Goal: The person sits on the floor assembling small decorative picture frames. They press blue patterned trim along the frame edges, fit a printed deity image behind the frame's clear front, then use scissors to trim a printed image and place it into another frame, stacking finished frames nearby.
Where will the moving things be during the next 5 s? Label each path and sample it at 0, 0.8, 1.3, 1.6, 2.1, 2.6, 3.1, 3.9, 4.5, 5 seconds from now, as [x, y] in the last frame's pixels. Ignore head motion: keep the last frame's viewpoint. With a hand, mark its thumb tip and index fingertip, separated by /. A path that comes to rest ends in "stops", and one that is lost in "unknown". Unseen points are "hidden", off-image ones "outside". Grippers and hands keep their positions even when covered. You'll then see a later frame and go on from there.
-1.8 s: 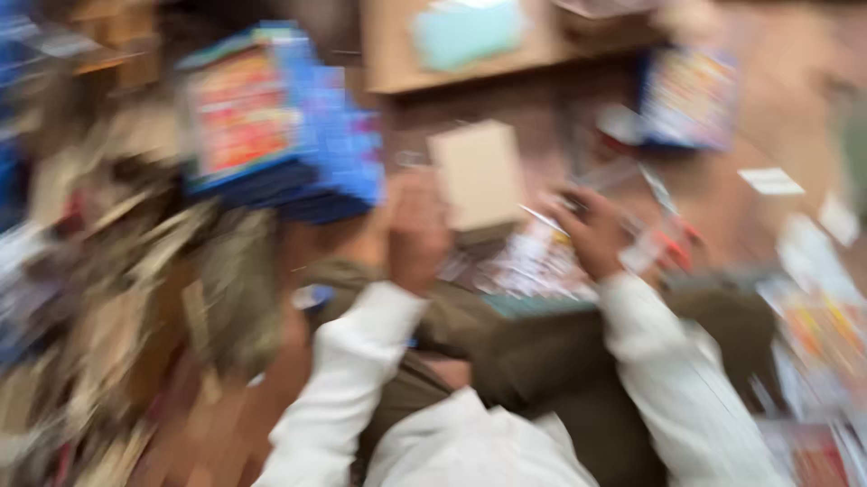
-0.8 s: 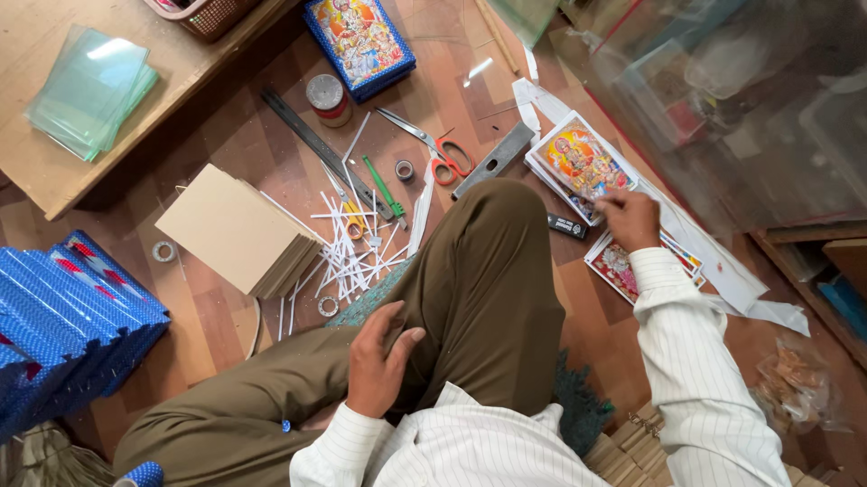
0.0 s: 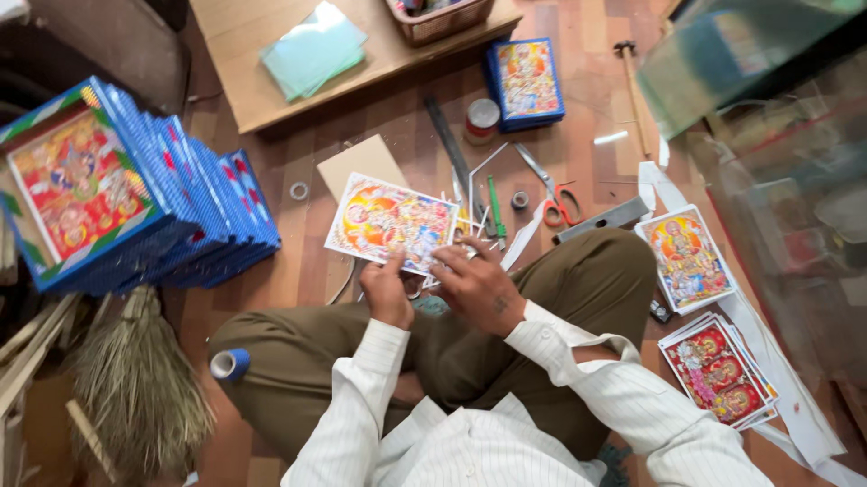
colorful printed deity picture: [392, 225] [395, 244] [400, 238] [398, 232] [394, 224] [394, 225] [396, 225] [397, 225] [404, 229] [405, 227]
orange-handled scissors: [550, 188] [550, 187] [560, 174] [539, 166] [457, 285] [454, 287] [455, 286] [457, 284] [452, 273] [454, 272]
left hand: [399, 245]/[405, 242] [409, 265]/[408, 259] [420, 259]/[422, 256] [421, 256]/[419, 251] [423, 241]/[425, 238] [422, 242]/[424, 238] [425, 243]/[426, 240] [426, 243]/[427, 240] [433, 248]/[436, 246] [433, 247]/[437, 246]
right hand: [442, 291]/[438, 271] [550, 220]/[556, 201] [562, 194]/[575, 190] [532, 192]/[527, 181] [460, 300]/[447, 302] [447, 303]/[444, 298] [446, 304]/[444, 298] [447, 311]/[447, 300] [445, 292]/[444, 291] [444, 292]/[443, 288]

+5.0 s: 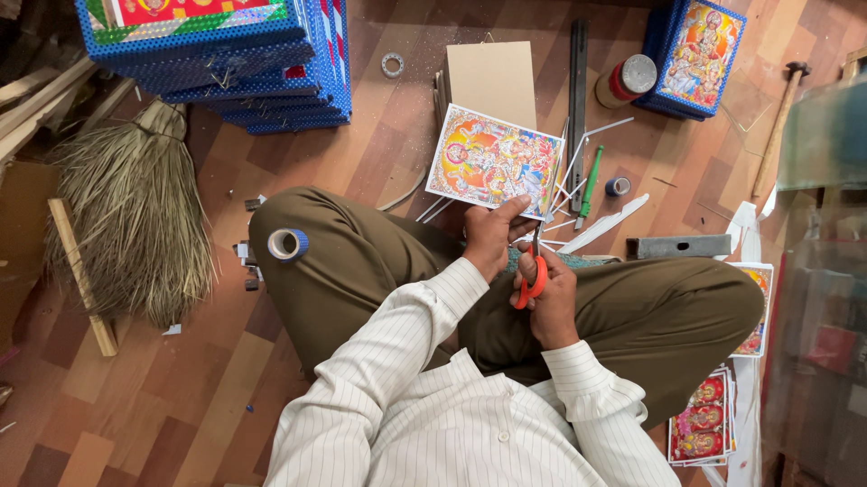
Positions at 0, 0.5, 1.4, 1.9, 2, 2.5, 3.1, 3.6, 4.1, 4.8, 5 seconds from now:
colorful printed deity picture: [494, 162] [499, 164] [498, 169] [498, 167] [499, 159] [492, 151] [503, 107] [504, 115] [508, 119] stops
orange-handled scissors: [536, 237] [542, 231] [543, 233] [549, 234] [560, 234] [549, 230] [530, 247] [525, 243] stops
left hand: [523, 199]/[525, 200] [525, 203]/[526, 202] [524, 207]/[523, 205] [516, 211]/[515, 207] [502, 205]/[499, 198] [494, 197]/[496, 197] [500, 161]/[503, 162] [502, 170]/[504, 162] [503, 174]/[505, 166] stops
right hand: [526, 255]/[517, 247] [537, 243]/[523, 245] [532, 243]/[524, 248] [541, 242]/[532, 237] [547, 238]/[541, 237] [548, 241]/[530, 241] [523, 264]/[514, 250] [517, 269]/[507, 249] [515, 266]/[507, 249] stops

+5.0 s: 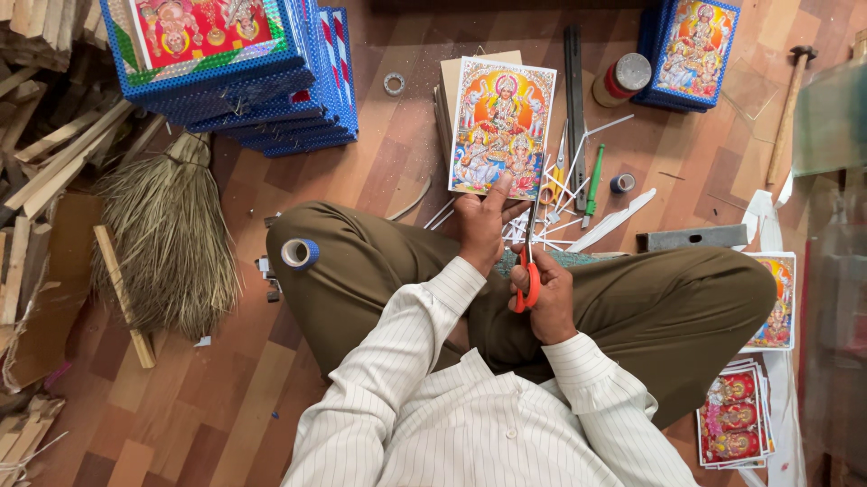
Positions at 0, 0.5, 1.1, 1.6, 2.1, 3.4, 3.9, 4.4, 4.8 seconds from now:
colorful printed deity picture: [503, 130] [521, 145] [521, 147] [531, 155] [534, 157] [553, 171] [525, 181] [494, 179] [480, 153]
orange-handled scissors: [528, 239] [541, 232] [540, 235] [550, 234] [551, 234] [571, 237] [586, 219] [563, 224] [552, 230]
left hand: [504, 179]/[504, 172] [518, 196]/[522, 189] [518, 195]/[519, 188] [526, 205]/[531, 204] [528, 206]/[531, 203] [536, 221]/[542, 217] [518, 219]/[520, 215] [472, 197]/[463, 192] [491, 198]/[495, 196]
right hand: [514, 268]/[513, 248] [532, 254]/[522, 242] [526, 256]/[523, 241] [542, 249]/[533, 237] [539, 249]/[535, 233] [565, 237]/[552, 236] [569, 233]/[559, 229] [554, 240]/[542, 234] [543, 247]/[532, 240]

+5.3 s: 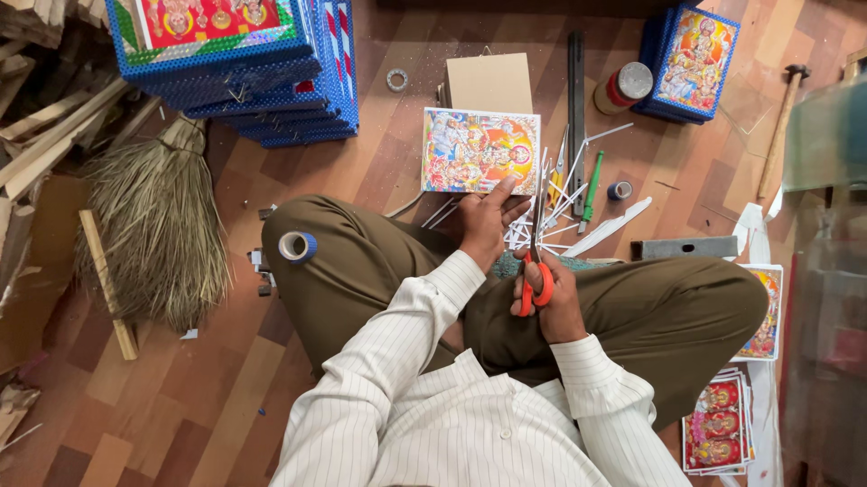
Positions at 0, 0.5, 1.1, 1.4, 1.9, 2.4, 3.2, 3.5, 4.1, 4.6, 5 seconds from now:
colorful printed deity picture: [481, 152] [488, 137] [488, 143] [490, 145] [490, 145] [495, 146] [501, 153] [513, 161] [518, 163] [521, 167] [513, 168]
orange-handled scissors: [534, 241] [533, 242] [531, 241] [531, 241] [531, 242] [533, 242] [539, 239] [548, 236] [551, 239] [554, 239] [557, 234]
left hand: [507, 180]/[514, 182] [511, 176]/[516, 175] [512, 182]/[516, 179] [513, 182]/[517, 177] [513, 183]/[517, 176] [516, 185]/[522, 182] [523, 192]/[528, 191] [530, 204]/[536, 204] [533, 206]/[539, 208] [535, 212]/[541, 217] [527, 211]/[529, 213]
right hand: [533, 264]/[518, 257] [533, 268]/[517, 253] [524, 265]/[515, 249] [522, 265]/[515, 249] [517, 267]/[514, 249] [521, 266]/[515, 252] [524, 262]/[523, 244] [537, 258]/[530, 243] [537, 255]/[531, 241] [540, 256]/[534, 247] [543, 252]/[537, 243]

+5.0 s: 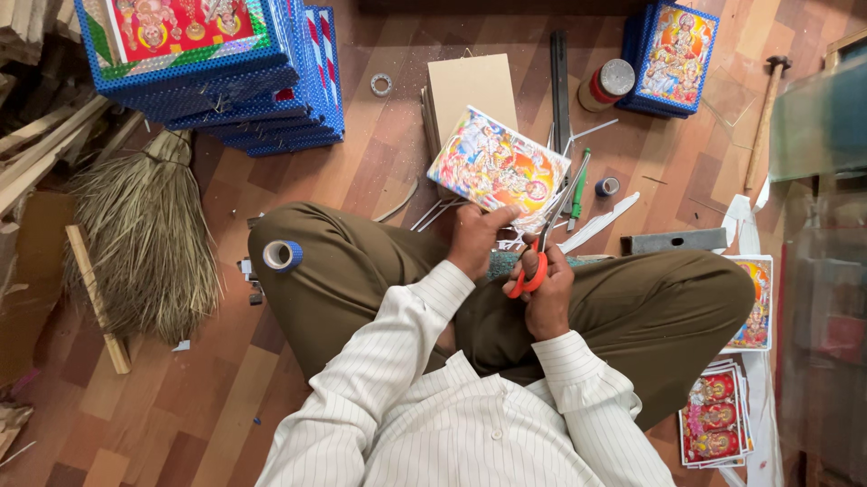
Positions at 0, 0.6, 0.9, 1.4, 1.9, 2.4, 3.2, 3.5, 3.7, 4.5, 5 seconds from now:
colorful printed deity picture: [499, 168] [465, 140] [474, 137] [489, 128] [491, 131] [490, 133] [507, 143] [513, 147] [512, 148] [529, 156] [533, 161]
orange-handled scissors: [545, 233] [528, 237] [513, 243] [510, 242] [511, 241] [511, 243] [523, 236] [528, 236] [529, 237] [539, 239] [544, 240]
left hand: [514, 210]/[516, 212] [475, 187]/[476, 190] [471, 176]/[476, 190] [485, 178]/[495, 186] [486, 181]/[498, 189] [487, 182]/[498, 189] [500, 194]/[512, 201] [504, 196]/[515, 202] [504, 197]/[515, 203] [514, 207]/[521, 217] [518, 209]/[525, 217]
right hand: [531, 251]/[526, 242] [516, 257]/[510, 250] [508, 265]/[498, 258] [507, 267]/[496, 256] [504, 264]/[496, 254] [501, 268]/[496, 252] [515, 259]/[508, 245] [518, 258]/[510, 244] [518, 257]/[511, 243] [529, 253]/[521, 241] [532, 250]/[523, 244]

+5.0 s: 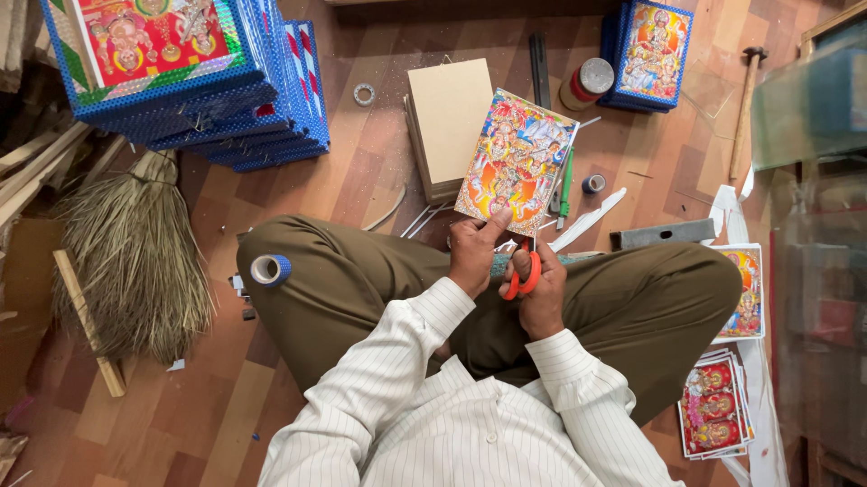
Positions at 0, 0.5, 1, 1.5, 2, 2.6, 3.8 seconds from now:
colorful printed deity picture: [518, 162] [532, 170] [534, 173] [541, 183] [505, 175] [495, 168] [518, 104]
orange-handled scissors: [531, 241] [545, 245] [543, 248] [548, 247] [544, 210] [537, 190] [537, 190]
left hand: [505, 211]/[513, 218] [514, 220]/[519, 231] [515, 220]/[519, 233] [518, 228]/[523, 234] [467, 193]/[464, 190] [464, 173]/[464, 164] [453, 113]/[415, 71]
right hand: [521, 251]/[513, 245] [536, 243]/[530, 224] [536, 244]/[527, 235] [545, 241]/[535, 233] [519, 222]/[543, 209] [538, 188]/[543, 193] [555, 136]/[553, 125]

